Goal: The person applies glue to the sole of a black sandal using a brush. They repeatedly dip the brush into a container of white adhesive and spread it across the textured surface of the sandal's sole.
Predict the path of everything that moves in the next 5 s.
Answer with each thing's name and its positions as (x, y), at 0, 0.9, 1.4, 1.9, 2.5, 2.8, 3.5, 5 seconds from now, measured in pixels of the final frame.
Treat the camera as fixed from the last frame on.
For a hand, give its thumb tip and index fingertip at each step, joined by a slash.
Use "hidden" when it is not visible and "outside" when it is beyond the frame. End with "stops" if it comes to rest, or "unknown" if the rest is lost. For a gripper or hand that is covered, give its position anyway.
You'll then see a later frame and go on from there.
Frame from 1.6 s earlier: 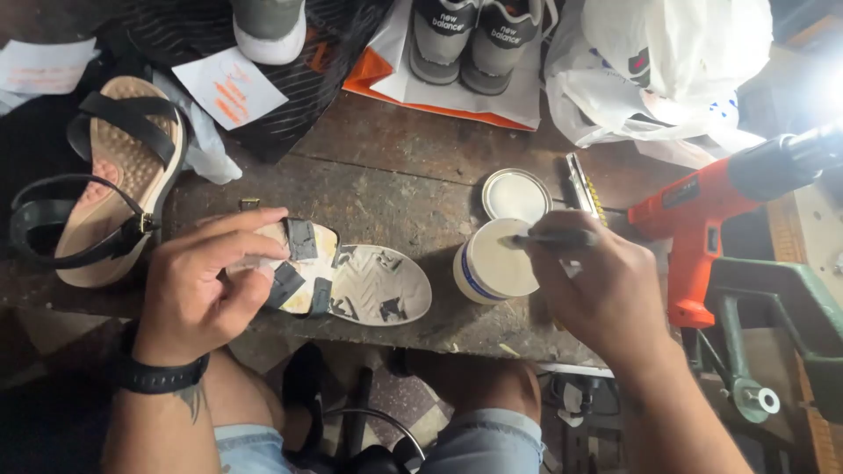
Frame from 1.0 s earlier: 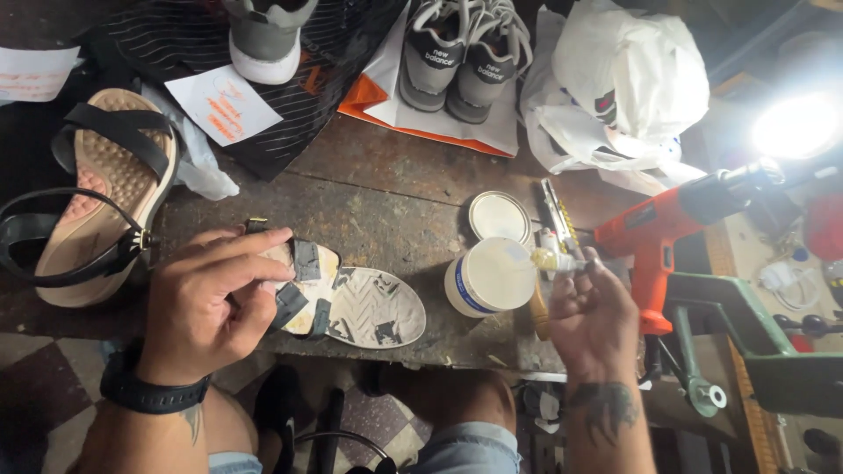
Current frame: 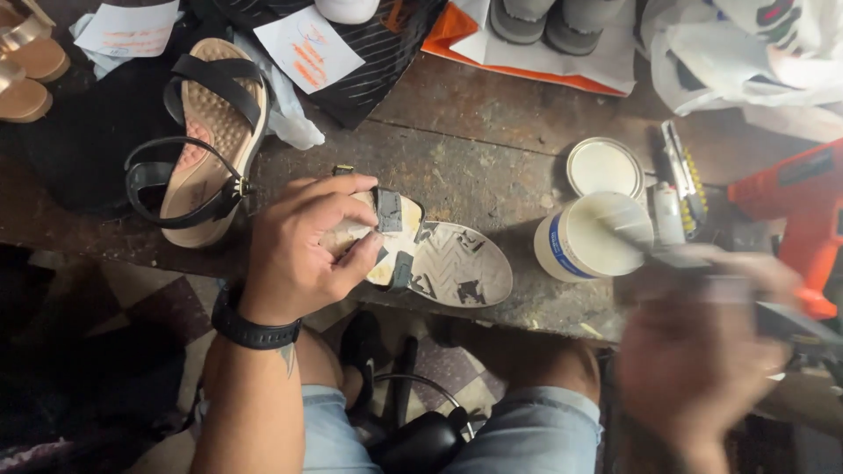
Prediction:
black-handled glue brush: (705, 279) (514, 259) (503, 242) (507, 253) (766, 271) (658, 233) (694, 245) (491, 286)
left hand: (372, 232)/(371, 223) (353, 225)/(361, 210) (350, 225)/(362, 207) (350, 227)/(361, 207) (355, 228)/(360, 209) (353, 231)/(358, 210) (355, 231)/(357, 210) (342, 228)/(356, 208)
right hand: (683, 256)/(690, 281) (488, 248)/(492, 247) (485, 236)/(492, 234) (493, 246)/(497, 240) (748, 268)/(778, 256) (641, 236)/(659, 226) (741, 238)/(733, 257) (477, 281)/(486, 267)

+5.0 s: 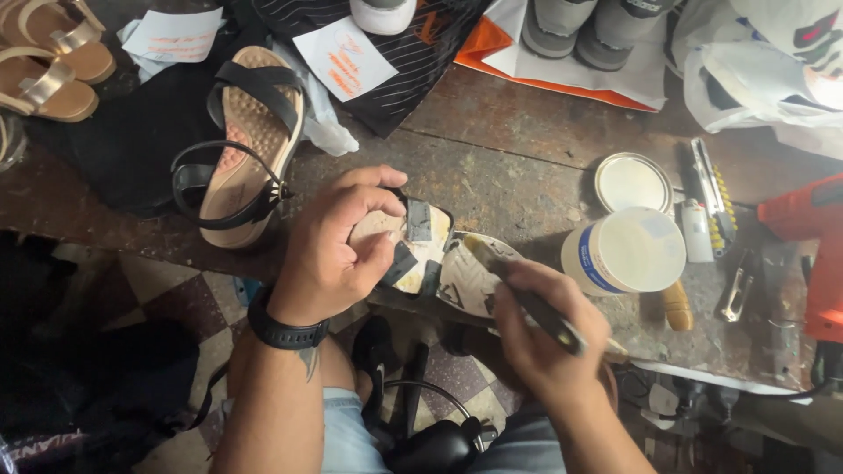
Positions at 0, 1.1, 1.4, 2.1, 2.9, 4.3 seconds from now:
black sandal with peeled-back insole: (435, 257) (438, 260) (441, 260) (467, 258) (450, 243) (456, 250)
black-handled glue brush: (524, 295) (535, 290) (552, 298) (682, 231) (725, 226) (532, 303)
left hand: (381, 232)/(396, 214) (383, 231)/(398, 215) (386, 232)/(398, 216) (422, 207)/(428, 172) (399, 201)/(380, 204) (411, 202)/(374, 209)
right hand: (509, 289)/(520, 276) (512, 271)/(513, 269) (522, 292)/(525, 288) (688, 239)/(676, 236) (820, 228)/(772, 241) (504, 304)/(508, 291)

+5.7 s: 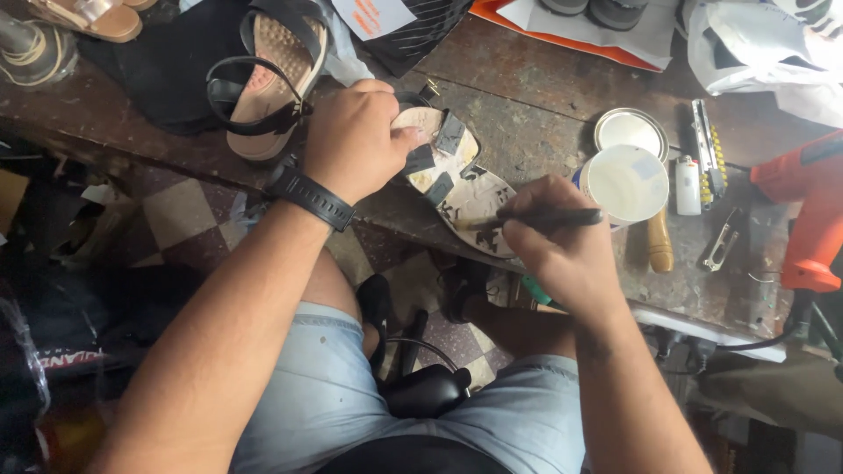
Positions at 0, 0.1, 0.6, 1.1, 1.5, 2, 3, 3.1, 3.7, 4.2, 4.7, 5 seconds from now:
black sandal with peeled-back insole: (458, 182) (457, 180) (456, 179) (457, 184) (450, 182) (412, 206) (405, 228) (407, 226) (403, 227) (406, 231) (407, 236) (411, 237)
black-handled glue brush: (533, 220) (556, 231) (702, 236) (659, 165) (707, 174) (719, 179) (520, 252) (500, 265) (706, 252) (664, 168) (715, 169) (707, 163)
left hand: (413, 133)/(375, 143) (417, 134)/(379, 140) (414, 136)/(381, 139) (420, 135)/(402, 140) (409, 148)/(388, 153) (371, 213)/(350, 234) (377, 255)/(362, 252) (377, 256)/(364, 247) (368, 253)/(354, 253) (366, 262)/(357, 258) (375, 284)/(366, 271) (384, 290)/(378, 278)
right hand: (513, 226)/(514, 214) (531, 237)/(529, 226) (656, 233)/(665, 222) (644, 159)/(652, 147) (749, 182)/(739, 174) (748, 186)/(744, 179) (500, 238)/(503, 230) (481, 249)/(482, 239) (670, 226)/(656, 225) (650, 173)/(654, 176) (765, 169)/(755, 174) (754, 179)/(750, 178)

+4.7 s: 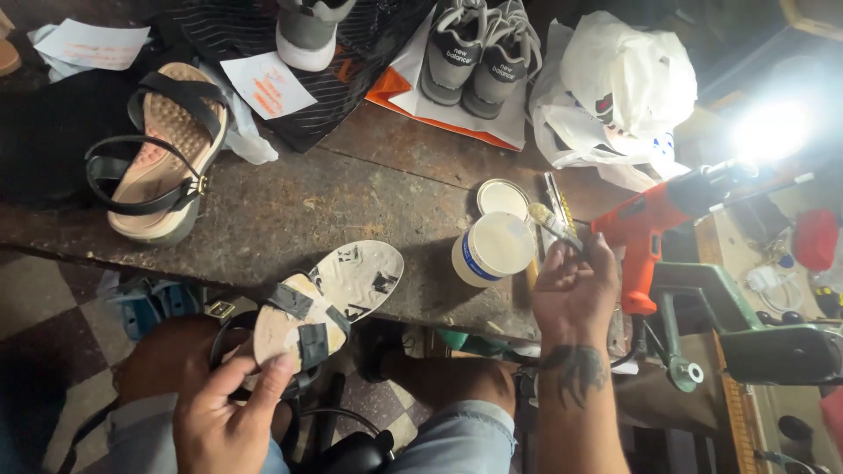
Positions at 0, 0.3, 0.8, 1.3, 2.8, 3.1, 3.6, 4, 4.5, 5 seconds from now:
black sandal with peeled-back insole: (316, 309) (321, 311) (318, 317) (314, 315) (301, 322) (305, 322) (312, 317) stops
black-handled glue brush: (564, 233) (558, 229) (556, 296) (390, 315) (382, 297) (394, 288) (412, 289) (440, 275) (442, 277) (439, 309)
left hand: (285, 363)/(274, 349) (295, 369)/(287, 357) (297, 374)/(292, 370) (295, 372)/(289, 373) (285, 366)/(284, 366) (286, 368)/(286, 367) (289, 369)/(283, 375) (286, 359)/(283, 359) (290, 363)/(278, 373) (293, 366)/(274, 387)
right hand: (594, 233)/(589, 236) (589, 241)/(586, 240) (541, 279)/(528, 290) (376, 306)/(380, 295) (362, 293)/(365, 282) (377, 285)/(380, 271) (401, 280)/(404, 273) (419, 274)/(426, 261) (424, 281)/(425, 266) (418, 303)/(419, 292)

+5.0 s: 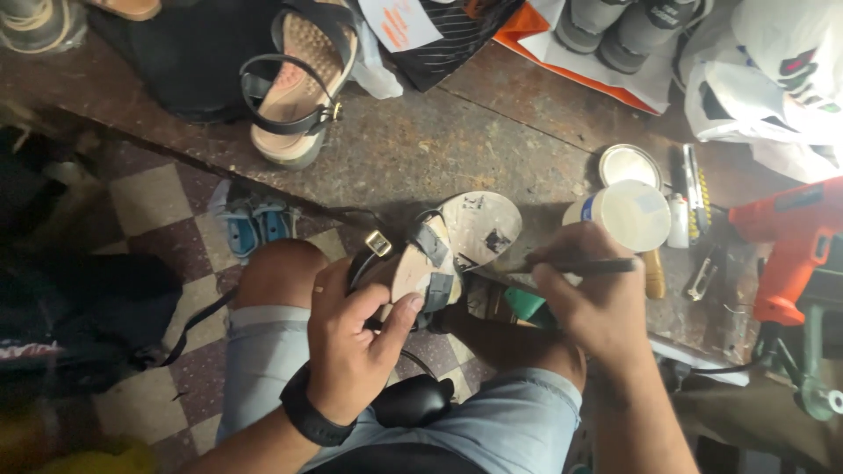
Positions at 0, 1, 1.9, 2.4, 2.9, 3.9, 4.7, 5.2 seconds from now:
black sandal with peeled-back insole: (437, 257) (480, 193) (485, 190) (486, 190) (481, 190) stops
black-handled glue brush: (564, 267) (670, 194) (694, 199) (740, 204) (603, 232) (608, 238) (574, 216) (542, 192)
left hand: (412, 297)/(390, 314) (445, 160)/(428, 158) (441, 146)/(431, 152) (443, 146)/(428, 149) (441, 149)/(410, 139) (441, 151)/(409, 144) stops
right hand: (540, 258)/(544, 247) (654, 197)/(661, 196) (741, 216)/(727, 215) (796, 194)/(765, 216) (589, 229)/(616, 221) (579, 250)/(584, 223) (555, 232)/(560, 204) (529, 195)/(551, 182)

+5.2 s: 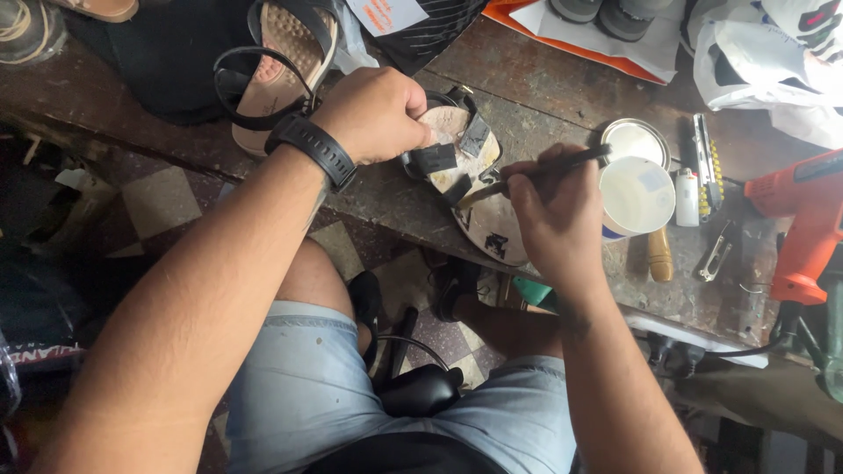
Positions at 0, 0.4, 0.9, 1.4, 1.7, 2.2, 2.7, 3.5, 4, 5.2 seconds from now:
black sandal with peeled-back insole: (469, 179) (473, 176) (471, 179) (472, 178) (467, 180) (468, 178) (467, 176) (471, 184) (491, 189) (490, 187)
black-handled glue brush: (533, 175) (545, 185) (540, 205) (559, 195) (562, 202) (534, 222) (558, 201) (665, 260) (694, 187) (747, 221)
left hand: (429, 137)/(393, 133) (429, 136)/(394, 135) (427, 137)/(393, 135) (420, 135)/(394, 135) (413, 134)/(384, 130) (410, 134)/(384, 131) (407, 132)/(389, 137) (426, 136)/(393, 140) (457, 145)/(453, 146) (469, 148)/(476, 159)
right hand: (521, 179)/(542, 164) (526, 185)/(545, 178) (522, 201)/(531, 196) (543, 188)/(553, 188) (547, 187)/(565, 192) (512, 207)/(528, 217) (539, 192)/(555, 193) (640, 249)/(655, 241) (668, 181)/(688, 163) (771, 214)/(755, 218)

